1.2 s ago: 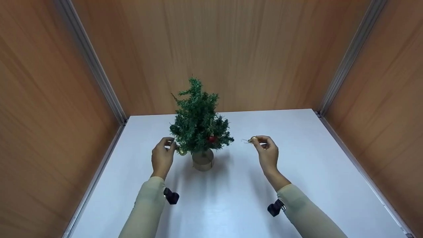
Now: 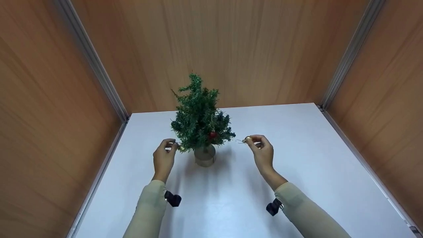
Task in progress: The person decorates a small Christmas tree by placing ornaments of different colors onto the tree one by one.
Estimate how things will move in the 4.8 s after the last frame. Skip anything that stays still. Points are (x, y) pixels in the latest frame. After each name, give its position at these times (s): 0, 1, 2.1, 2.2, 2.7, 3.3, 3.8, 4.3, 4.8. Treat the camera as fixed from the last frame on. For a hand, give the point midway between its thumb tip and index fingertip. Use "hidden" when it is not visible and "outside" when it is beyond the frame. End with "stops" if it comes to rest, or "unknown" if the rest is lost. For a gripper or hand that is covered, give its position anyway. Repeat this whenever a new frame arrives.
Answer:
small gold ball ornament: (247, 139) (243, 143) (241, 143) (240, 144) (238, 145) (235, 146) (235, 146) (234, 150) (230, 157)
left hand: (173, 142) (171, 143) (202, 147) (205, 148) (215, 148) (220, 148) (220, 150) (218, 147) (221, 146)
right hand: (246, 138) (241, 142) (239, 142) (239, 142) (236, 143) (233, 144) (233, 144) (232, 147) (230, 155)

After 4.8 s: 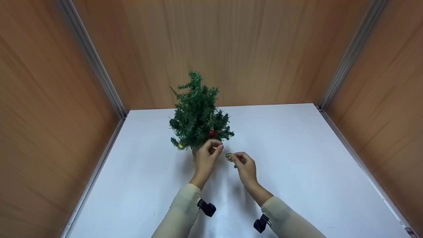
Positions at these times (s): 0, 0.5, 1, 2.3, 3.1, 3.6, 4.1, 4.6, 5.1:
small gold ball ornament: (229, 156) (223, 159) (223, 161) (229, 159) (229, 150) (229, 146) stops
right hand: (228, 154) (227, 153) (221, 154) (226, 150) (228, 142) (229, 138) (229, 136) (227, 133) (227, 137)

